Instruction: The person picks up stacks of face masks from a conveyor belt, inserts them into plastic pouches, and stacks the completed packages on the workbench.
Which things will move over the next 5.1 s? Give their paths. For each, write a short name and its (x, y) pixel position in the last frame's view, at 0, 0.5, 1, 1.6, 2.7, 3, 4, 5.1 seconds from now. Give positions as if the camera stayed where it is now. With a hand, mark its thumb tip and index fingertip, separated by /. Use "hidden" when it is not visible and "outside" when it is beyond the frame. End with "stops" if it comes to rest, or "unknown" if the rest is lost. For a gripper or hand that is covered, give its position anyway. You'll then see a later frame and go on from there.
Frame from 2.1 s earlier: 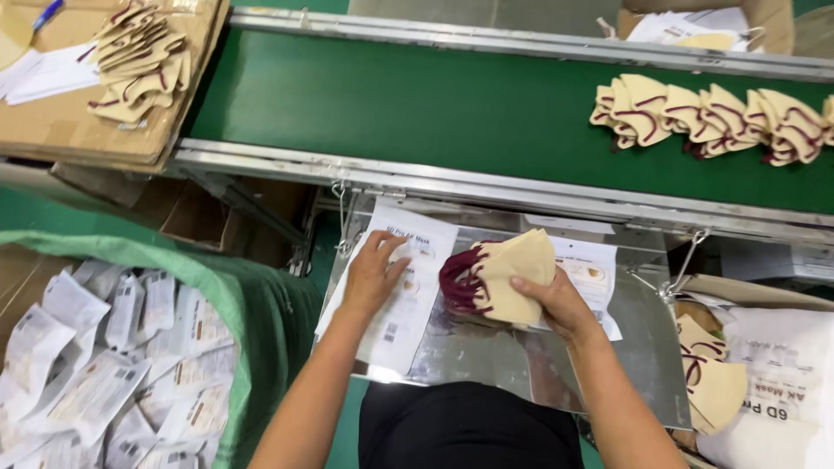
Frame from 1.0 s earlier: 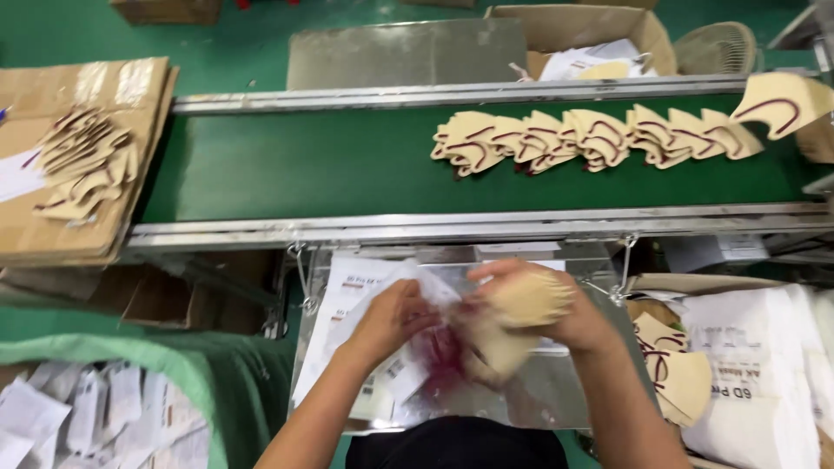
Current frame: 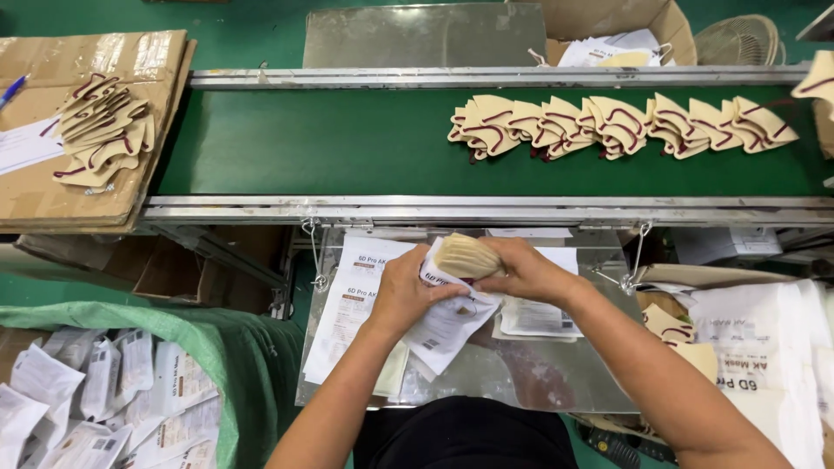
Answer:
stack of beige masks with maroon loops: (465, 257) (478, 278) hidden hidden hidden hidden hidden hidden
white printed plastic pouch: (447, 317) (453, 327) (465, 322) (430, 333) (481, 312) stops
stack of beige masks with maroon loops: (560, 126) (560, 126) (560, 126) (560, 126) (492, 64) (477, 55) (472, 53) (493, 24)
left hand: (467, 291)/(442, 258) (467, 304)/(454, 281) (469, 295)/(461, 293) (438, 283)/(434, 283) (403, 106)/(385, 100) (421, 124)/(404, 124) (445, 137)/(442, 133) (473, 154)/(464, 87)
right hand: (479, 290)/(466, 259) (492, 309)/(478, 292) (493, 304)/(482, 292) (453, 310)/(462, 299) (529, 116)/(533, 109) (475, 137)/(478, 111) (476, 167)/(489, 127) (472, 149)/(479, 108)

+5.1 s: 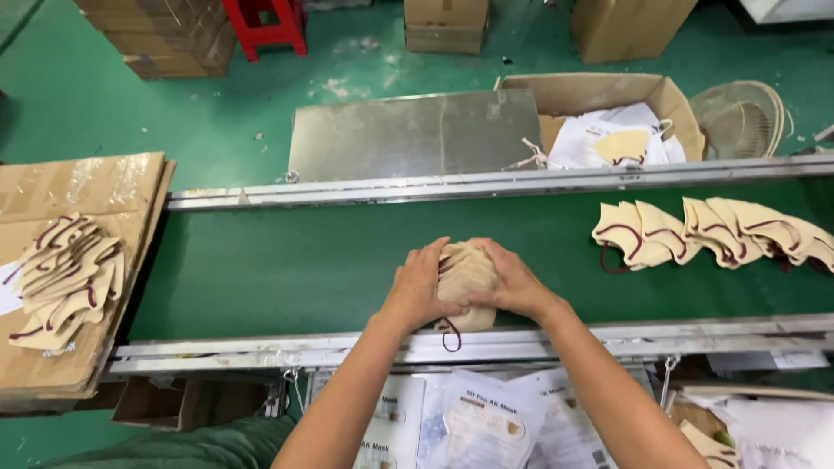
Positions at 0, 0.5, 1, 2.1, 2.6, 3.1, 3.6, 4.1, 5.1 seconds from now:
stack of beige masks with maroon loops: (465, 283) (485, 315) (481, 307) (384, 302) (425, 356) outside outside outside outside
white printed plastic pouch: (380, 456) (380, 456) (380, 456) (380, 456) (380, 456) outside (397, 447) (411, 464) outside
left hand: (464, 309)/(447, 236) (474, 315)/(445, 231) (424, 318)/(402, 262) (385, 322)/(385, 261) outside/(347, 460) outside outside outside outside
right hand: (462, 305)/(468, 252) (488, 279)/(481, 264) (459, 288)/(473, 269) (380, 325)/(389, 278) (454, 339)/(446, 314) outside/(432, 445) outside outside/(436, 457) outside

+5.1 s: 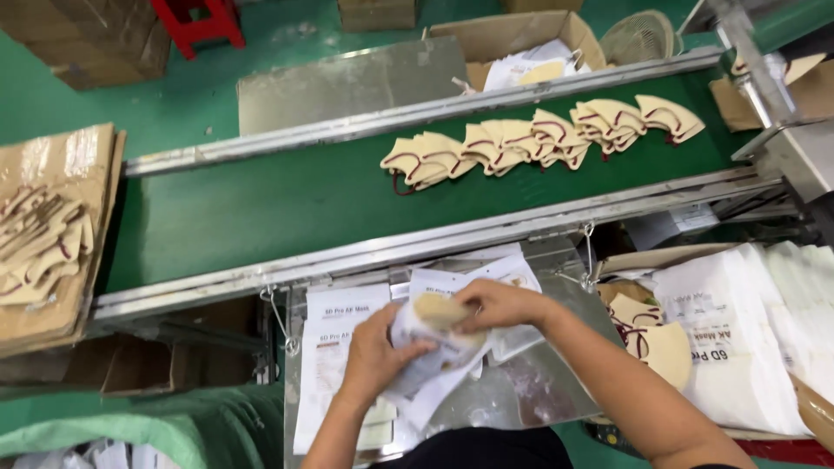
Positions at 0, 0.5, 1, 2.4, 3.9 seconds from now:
stack of beige masks with maroon loops: (443, 313) (452, 361) hidden hidden hidden
white printed plastic pouch: (434, 352) (428, 385) (440, 355) (484, 295) (484, 295)
stack of beige masks with maroon loops: (515, 143) (515, 143) (515, 143) (423, 154) (439, 172)
left hand: (436, 349)/(415, 323) (425, 337)/(421, 329) (430, 321)/(427, 322) (355, 212)/(349, 207) (444, 204)/(425, 140)
right hand: (459, 349)/(442, 337) (444, 345)/(437, 343) (435, 342)/(437, 327) (488, 147)/(490, 122) (438, 191)/(441, 116)

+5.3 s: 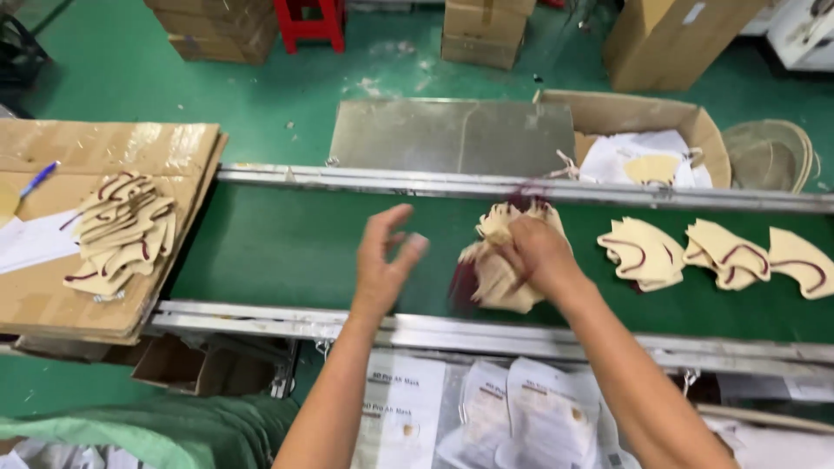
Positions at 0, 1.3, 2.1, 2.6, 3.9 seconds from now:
stack of beige masks with maroon loops: (511, 258) (468, 335) (462, 431) outside (478, 458)
white printed plastic pouch: (394, 436) (394, 436) outside (417, 451) outside
left hand: (419, 238)/(403, 206) (375, 427)/(375, 410) outside outside outside/(442, 455)
right hand: (508, 235)/(506, 232) (485, 335)/(487, 304) outside/(449, 409) outside outside/(488, 468)

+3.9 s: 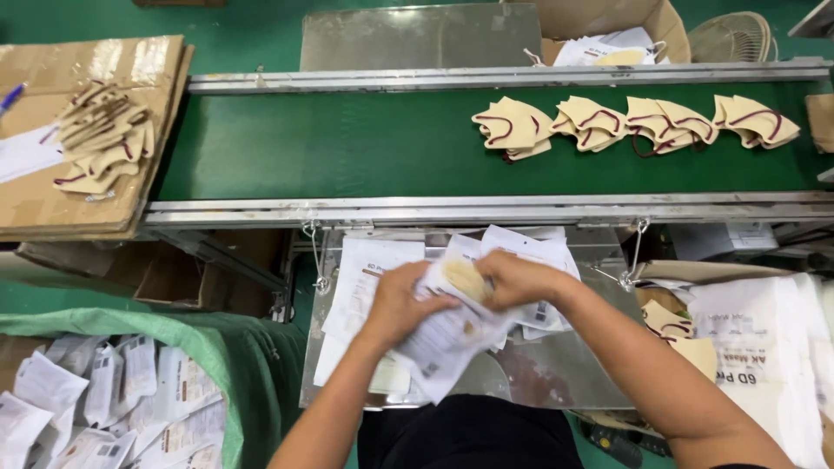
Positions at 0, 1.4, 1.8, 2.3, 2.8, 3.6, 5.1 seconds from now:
white printed plastic pouch: (443, 332) (455, 313) (460, 323) (440, 318) (452, 333) (439, 320) (485, 240)
stack of beige masks with maroon loops: (632, 125) (632, 125) (632, 125) (632, 125) (632, 125) (632, 125) (459, 89)
left hand: (450, 302)/(434, 277) (449, 271)/(443, 269) (462, 282)/(455, 279) (433, 268)/(426, 276) (461, 311)/(455, 302) (432, 276)/(429, 275) (443, 199)/(432, 193)
right hand: (482, 303)/(474, 287) (479, 327)/(483, 328) (470, 309)/(474, 303) (480, 331)/(483, 333) (471, 322)/(472, 316) (481, 335)/(478, 332) (519, 120)/(524, 98)

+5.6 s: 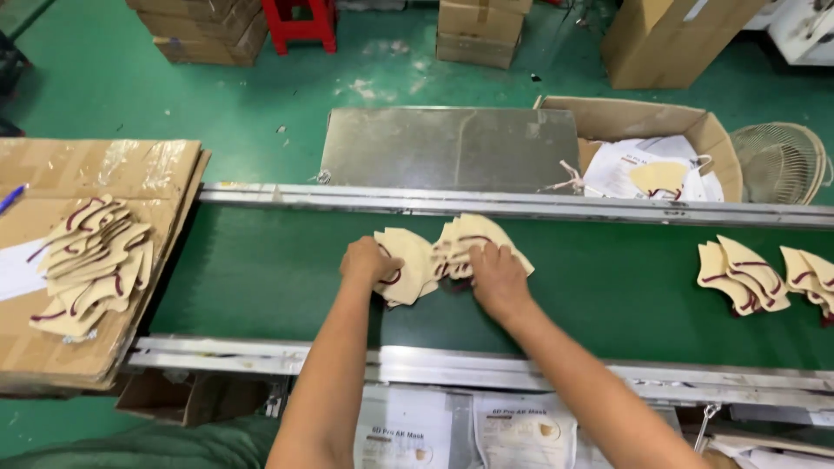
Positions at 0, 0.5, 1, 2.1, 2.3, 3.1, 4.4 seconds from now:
stack of beige masks with maroon loops: (443, 257) (481, 279) (539, 331) (504, 320) (509, 316) (525, 331) (473, 332)
left hand: (404, 265)/(372, 250) (473, 288)/(462, 251) (527, 352)/(510, 263) (503, 337)/(474, 248) (504, 344)/(479, 251) (494, 272)/(491, 269) (462, 331)/(450, 276)
right hand: (473, 275)/(481, 246) (495, 312)/(516, 253) (529, 338)/(534, 281) (492, 324)/(503, 280) (497, 326)/(513, 272) (522, 308)/(515, 282) (475, 310)/(475, 290)

